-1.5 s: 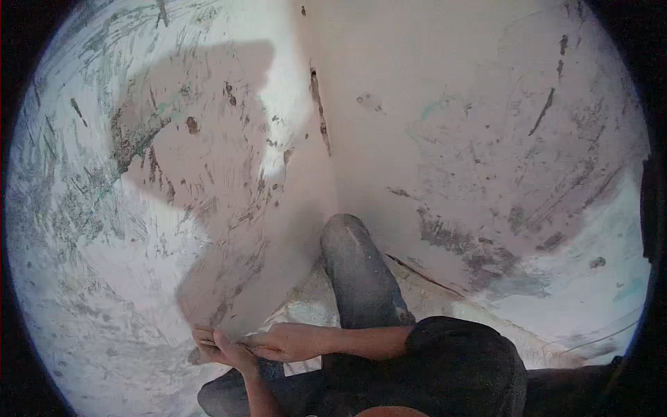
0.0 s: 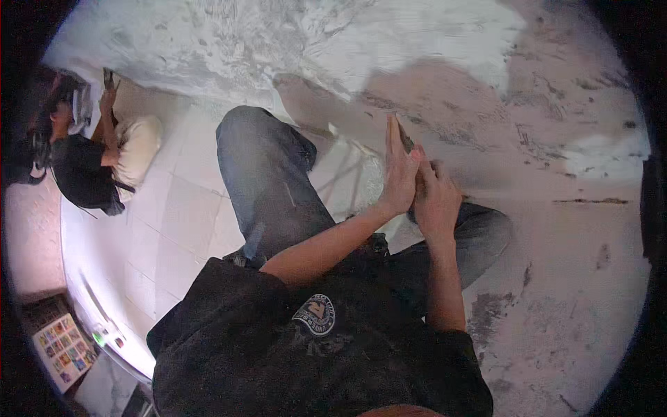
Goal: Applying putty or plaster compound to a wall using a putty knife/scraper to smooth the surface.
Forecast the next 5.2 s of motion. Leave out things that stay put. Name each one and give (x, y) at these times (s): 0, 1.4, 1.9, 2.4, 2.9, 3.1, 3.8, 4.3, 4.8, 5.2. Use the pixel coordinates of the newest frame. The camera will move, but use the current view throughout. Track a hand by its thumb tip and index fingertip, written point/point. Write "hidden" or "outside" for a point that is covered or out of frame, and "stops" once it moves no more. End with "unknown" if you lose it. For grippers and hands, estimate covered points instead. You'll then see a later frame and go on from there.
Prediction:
putty knife with wooden handle: (411, 149) (398, 161) (402, 173) (396, 167) (393, 166) (389, 164) (404, 135) (426, 148) (428, 154) (422, 154)
left hand: (415, 148)/(390, 118) (403, 141)/(392, 111) (405, 130)/(394, 138) (401, 124)/(392, 130) (398, 128)/(388, 120) (394, 131)/(388, 117) (417, 150)/(392, 126) (432, 150)/(406, 122) (438, 151)/(414, 117) (432, 144)/(418, 131)
right hand: (421, 178)/(420, 147) (399, 188)/(410, 160) (402, 201)/(422, 169) (401, 197)/(405, 179) (398, 196)/(406, 167) (392, 195)/(396, 170) (408, 160)/(408, 134) (415, 158)/(418, 138) (429, 188)/(439, 169) (419, 192)/(431, 173)

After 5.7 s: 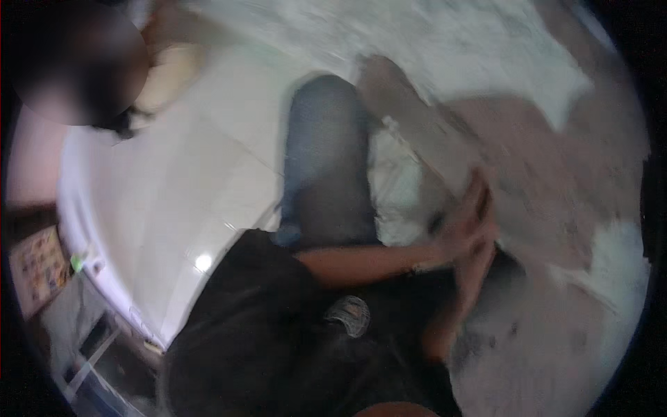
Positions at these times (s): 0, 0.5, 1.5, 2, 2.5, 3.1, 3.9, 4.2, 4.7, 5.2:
putty knife with wooden handle: (484, 203) (477, 184) (472, 178) (492, 187) (481, 183) (475, 176) (472, 176) (475, 179) (479, 171) (486, 176)
left hand: (493, 223)/(476, 171) (489, 217)/(467, 165) (490, 203)/(460, 156) (500, 224)/(480, 167) (492, 220)/(470, 165) (490, 200)/(469, 156) (487, 201)/(466, 158) (492, 213)/(471, 161) (496, 217)/(471, 160) (497, 209)/(467, 154)
right hand: (468, 230)/(475, 213) (464, 207)/(483, 177) (467, 197)/(475, 163) (479, 197)/(493, 172) (472, 196)/(483, 167) (466, 194)/(478, 170) (468, 199)/(479, 173) (472, 205)/(488, 175) (471, 200)/(486, 169) (467, 186)/(476, 162)

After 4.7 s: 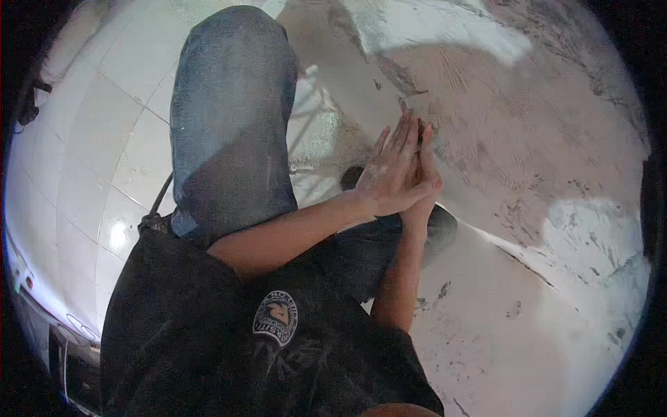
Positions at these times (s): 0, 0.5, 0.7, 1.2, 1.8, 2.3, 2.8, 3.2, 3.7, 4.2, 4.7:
putty knife with wooden handle: (420, 136) (426, 141) (412, 134) (367, 100) (384, 144) (363, 155) (387, 168) (387, 158) (399, 107) (387, 86) (388, 162)
left hand: (435, 188)/(411, 121) (438, 179)/(407, 114) (436, 184)/(403, 117) (409, 131)/(372, 85) (404, 145)/(395, 119) (394, 129)/(378, 118) (399, 166)/(388, 136) (400, 154)/(387, 120) (416, 131)/(382, 83) (394, 95)/(370, 63) (410, 139)/(397, 124)
right hand: (406, 165)/(429, 135) (402, 148)/(416, 123) (396, 145)/(409, 119) (377, 128)/(383, 107) (372, 178)/(391, 157) (357, 184)/(374, 159) (379, 180)/(391, 163) (380, 185)/(401, 164) (388, 134)/(395, 112) (385, 119)/(392, 94) (377, 186)/(388, 163)

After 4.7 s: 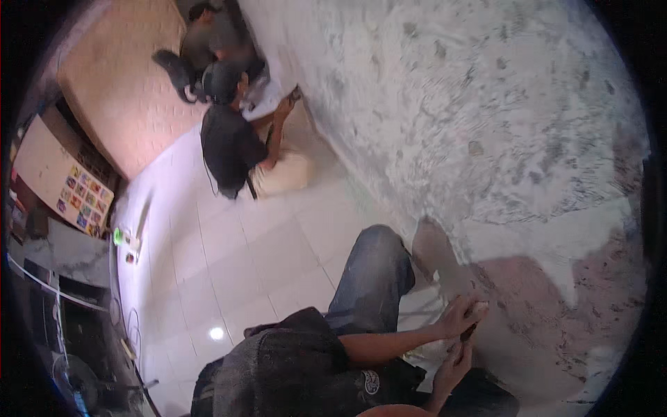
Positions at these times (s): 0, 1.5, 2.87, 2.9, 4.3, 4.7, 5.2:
putty knife with wooden handle: (470, 327) (498, 323) (447, 299) (446, 301) (493, 308) stops
left hand: (484, 309)/(480, 303) (382, 341)/(375, 338) (449, 273)/(450, 277) (450, 276)/(452, 277) (486, 330)/(490, 297) (488, 328)/(491, 296) (489, 324)/(487, 296)
right hand: (459, 343)/(471, 331) (489, 349)/(496, 342) (442, 320)/(449, 312) (442, 320)/(449, 313) (488, 322)/(495, 309) (491, 317)/(498, 304) (485, 311)/(492, 295)

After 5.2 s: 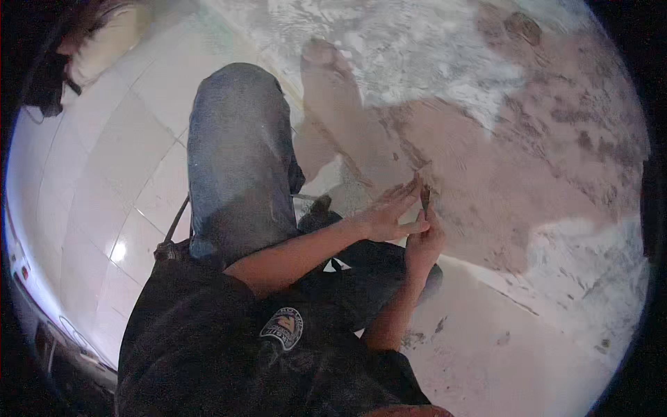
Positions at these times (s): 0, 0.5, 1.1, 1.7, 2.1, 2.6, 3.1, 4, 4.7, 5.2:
putty knife with wooden handle: (425, 196) (418, 196) (426, 192) (387, 180) (376, 206) (374, 197) (383, 219) (390, 223) (347, 262) (343, 263)
left hand: (427, 223)/(416, 177) (422, 230)/(412, 181) (424, 228)/(414, 177) (403, 196)/(391, 163) (396, 177)/(391, 170) (383, 140)/(380, 147) (413, 172)/(402, 174) (398, 174)/(394, 174) (408, 171)/(396, 165) (409, 166)/(400, 164)
right hand: (420, 205)/(428, 185) (413, 217)/(424, 194) (422, 210)/(429, 192) (393, 196)/(396, 180) (370, 227)/(388, 210) (378, 251)/(391, 231) (376, 253)/(390, 232) (392, 259)/(393, 249) (377, 274)/(369, 263) (365, 267)/(362, 260)

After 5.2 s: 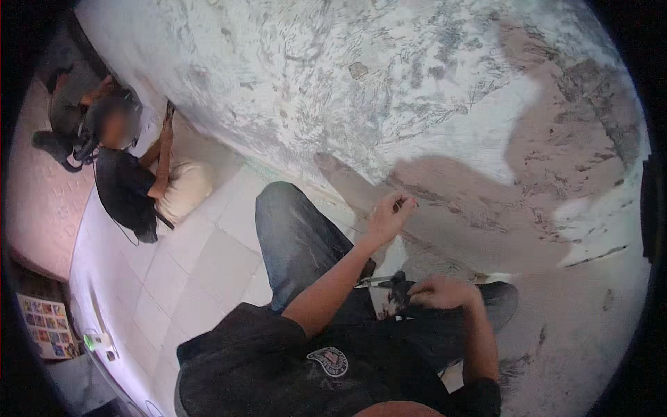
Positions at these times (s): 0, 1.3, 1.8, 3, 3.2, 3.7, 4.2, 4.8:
putty knife with wooden handle: (397, 297) (401, 280) (424, 256) (427, 245) (467, 248) (469, 242) stops
left hand: (408, 198)/(407, 202) (402, 194)/(403, 205) (416, 202)/(416, 205) (390, 206)/(394, 207) (431, 229)/(431, 220) (474, 243)/(462, 229) (473, 241)/(450, 246) (473, 240)/(451, 250)
right hand: (415, 292)/(415, 291) (419, 283)/(417, 282) (431, 267)/(427, 270) (432, 262)/(430, 256) (453, 260)/(458, 252) (452, 240)/(463, 241) (443, 240)/(451, 237) (445, 245)/(458, 243)

